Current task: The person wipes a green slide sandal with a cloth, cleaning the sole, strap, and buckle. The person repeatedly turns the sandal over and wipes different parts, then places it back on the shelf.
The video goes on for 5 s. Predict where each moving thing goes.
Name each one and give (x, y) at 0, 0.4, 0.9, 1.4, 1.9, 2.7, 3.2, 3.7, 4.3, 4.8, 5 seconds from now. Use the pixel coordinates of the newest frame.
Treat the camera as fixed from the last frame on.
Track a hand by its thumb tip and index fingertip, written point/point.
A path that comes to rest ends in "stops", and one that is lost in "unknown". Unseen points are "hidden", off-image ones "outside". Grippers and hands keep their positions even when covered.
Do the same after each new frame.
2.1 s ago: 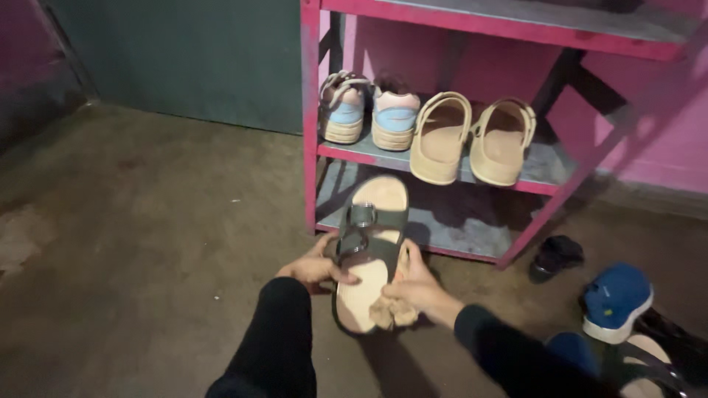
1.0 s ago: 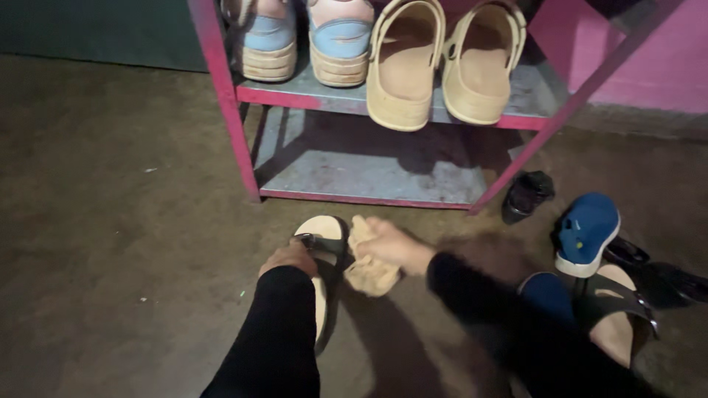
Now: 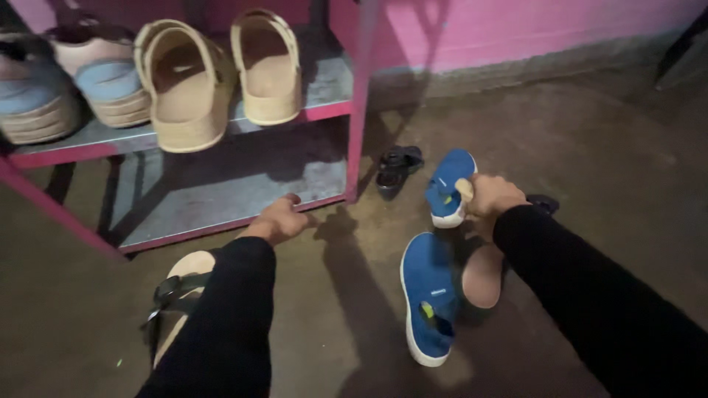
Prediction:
green two-buckle slide sandal: (482, 263) (489, 255) (490, 258) (452, 225) (270, 243) (219, 217) (205, 217) (201, 168) (118, 144) outside outside
crumpled beige cloth: (470, 199) (463, 195) (454, 190) (444, 184) (325, 222) (275, 225) (251, 232) (158, 210) (113, 116) outside outside
left hand: (316, 221)/(294, 199) (322, 220)/(304, 197) (324, 223)/(305, 201) (290, 222)/(275, 204) (217, 210)/(213, 223) (165, 217)/(230, 223) (116, 223)/(194, 190) (126, 208)/(169, 172) (40, 148)/(145, 111) outside outside
right hand: (465, 215)/(471, 190) (504, 245)/(494, 234) (487, 245)/(486, 236) (464, 208)/(462, 202) (297, 227)/(296, 203) (225, 222)/(235, 191) (197, 244)/(217, 201) (136, 246)/(133, 205) (112, 139)/(85, 115) outside (32, 6)/outside

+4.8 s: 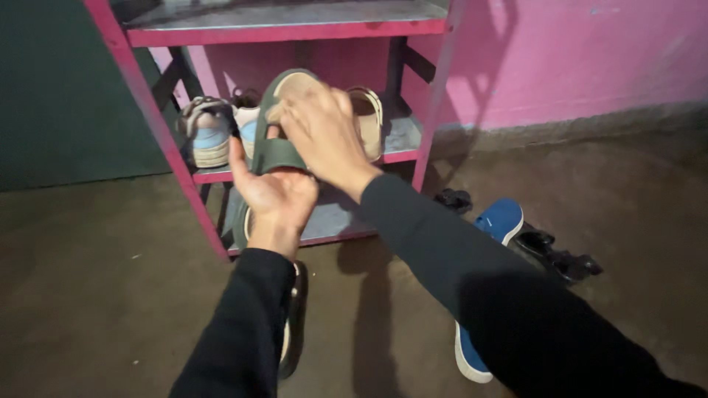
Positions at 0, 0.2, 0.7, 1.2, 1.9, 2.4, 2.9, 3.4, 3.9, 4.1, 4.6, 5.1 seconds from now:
green two-buckle slide sandal: (274, 160) (265, 146) (256, 159) (231, 151) (264, 145) (252, 154) (273, 165) (274, 163) (264, 164) (263, 166) (249, 163) (251, 121)
crumpled beige cloth: (285, 113) (294, 112) (302, 108) (246, 132) (342, 108) (304, 90) (371, 83) (265, 137) (278, 89) (273, 85) (270, 99) (343, 136)
left hand: (230, 140)/(279, 115) (223, 103)/(270, 90) (244, 96)/(281, 82) (203, 106)/(247, 104) (288, 102)/(317, 97) (257, 87)/(283, 81) (328, 132)/(331, 134) (330, 177)/(324, 145) (348, 185)/(341, 184) (339, 183)/(330, 185) (324, 178)/(322, 146) (232, 105)/(257, 71)
right hand: (289, 116)/(285, 93) (300, 136)/(292, 110) (301, 117)/(322, 76) (267, 145)/(260, 118) (345, 69)/(342, 56) (317, 108)/(315, 77) (377, 64)/(391, 36) (252, 181)/(224, 164) (309, 104)/(285, 75) (297, 103)/(279, 78) (303, 112)/(271, 93) (346, 101)/(342, 81)

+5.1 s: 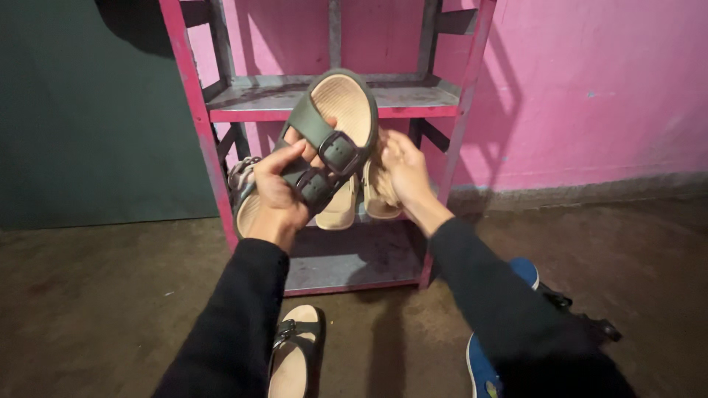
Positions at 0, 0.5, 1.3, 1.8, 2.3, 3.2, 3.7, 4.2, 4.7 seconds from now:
green two-buckle slide sandal: (310, 160) (312, 187) (278, 187) (323, 186) (291, 187) (311, 206) (351, 187) (357, 203) (362, 205)
crumpled beige cloth: (379, 177) (342, 129) (313, 182) (369, 144) (326, 188) (358, 219) (389, 184) (396, 227) (401, 230)
left hand: (298, 147)/(319, 122) (269, 157)/(310, 139) (218, 163)/(259, 134) (269, 153)/(310, 132) (238, 156)/(276, 135) (327, 170)/(342, 175) (414, 264)/(407, 252) outside/(539, 330) outside/(601, 372)
right hand: (385, 147)/(382, 131) (359, 143)/(355, 127) (319, 191)/(320, 167) (372, 146)/(373, 136) (326, 205)/(328, 168) (340, 227)/(345, 169) (369, 205)/(383, 157) (384, 194)/(401, 157) (388, 192)/(405, 158)

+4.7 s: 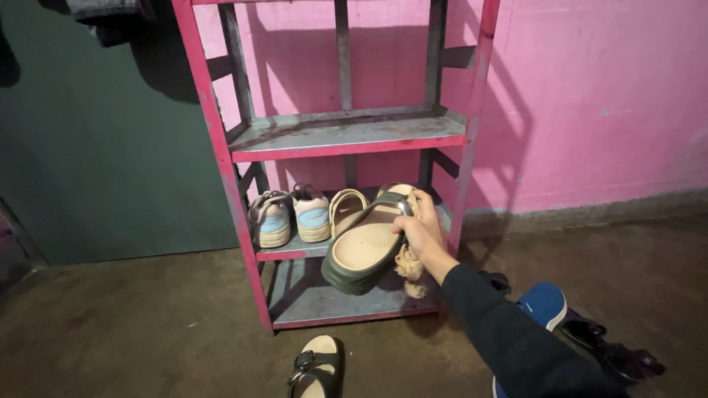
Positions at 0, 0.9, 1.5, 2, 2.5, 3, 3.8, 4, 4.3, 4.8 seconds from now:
green two-buckle slide sandal: (371, 238) (376, 235) (375, 225) (360, 229) (326, 265) (313, 254) (320, 232) (332, 235) (320, 230) (306, 234)
crumpled beige cloth: (410, 261) (414, 259) (413, 253) (385, 222) (361, 244) (341, 262) (356, 228) (374, 203) (360, 220) (337, 288)
left hand: outside outside/(527, 378) (382, 279)/(371, 279) (354, 232)/(351, 242) (323, 230)/(330, 219) (284, 215)/(307, 204) (278, 197)/(310, 184) (289, 199)/(322, 186) (277, 197)/(311, 182) (267, 205)/(292, 184)
right hand: (396, 225)/(411, 190) (402, 222)/(416, 191) (397, 221)/(417, 181) (367, 232)/(377, 177) (337, 250)/(335, 196) (328, 240)/(328, 211) (364, 204)/(371, 178) (383, 182)/(394, 159) (359, 217)/(363, 208) (342, 268)/(345, 265)

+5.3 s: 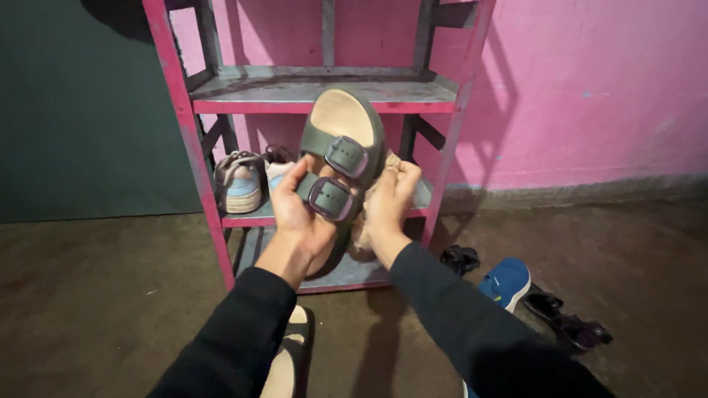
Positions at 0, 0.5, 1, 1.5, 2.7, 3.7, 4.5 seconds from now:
green two-buckle slide sandal: (332, 188) (324, 202) (321, 210) (301, 214) (306, 203) (300, 213) (310, 208)
crumpled beige cloth: (368, 216) (414, 164) (355, 174) (334, 153) (290, 162) (323, 160) (394, 155)
left hand: (303, 160)/(321, 152) (370, 221)/(373, 180) (390, 256)/(401, 233) (367, 239)/(368, 203) (369, 250)/(374, 237) (357, 243)/(357, 237) (370, 217)/(376, 205)
right hand: (392, 166)/(392, 165) (431, 134)/(435, 130) (311, 188)/(302, 178) (347, 177)/(337, 162) (303, 194)/(294, 171) (331, 181)/(326, 169) (397, 150)/(395, 139)

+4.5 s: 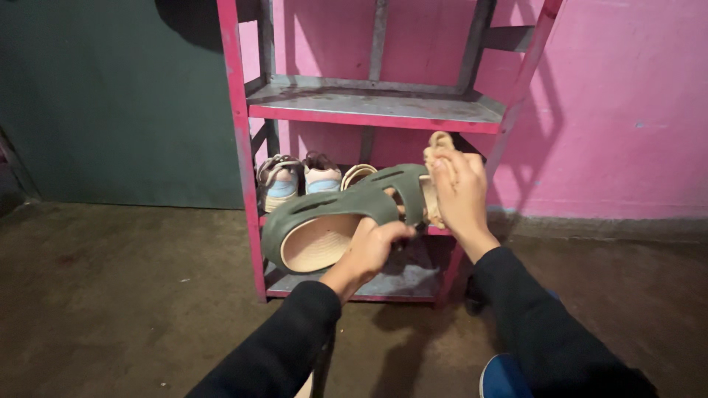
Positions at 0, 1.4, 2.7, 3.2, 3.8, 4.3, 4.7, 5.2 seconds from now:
green two-buckle slide sandal: (348, 216) (352, 205) (327, 215) (333, 227) (329, 212) (359, 210) (365, 227) (400, 225)
crumpled beige cloth: (436, 171) (409, 184) (318, 187) (380, 155) (387, 199) (392, 239) (398, 249) (420, 251)
left hand: (408, 230)/(414, 219) (328, 167)/(365, 159) (356, 188)/(370, 169) (359, 174)/(389, 164) (272, 171)/(318, 159) (306, 178)/(344, 172) (348, 174)/(376, 180) (425, 186)/(409, 205)
right hand: (439, 166)/(439, 155) (417, 157)/(424, 154) (338, 198)/(336, 171) (385, 165)/(387, 150) (392, 185)/(395, 172) (385, 190)/(384, 183) (389, 212)/(389, 197) (428, 208)/(427, 205)

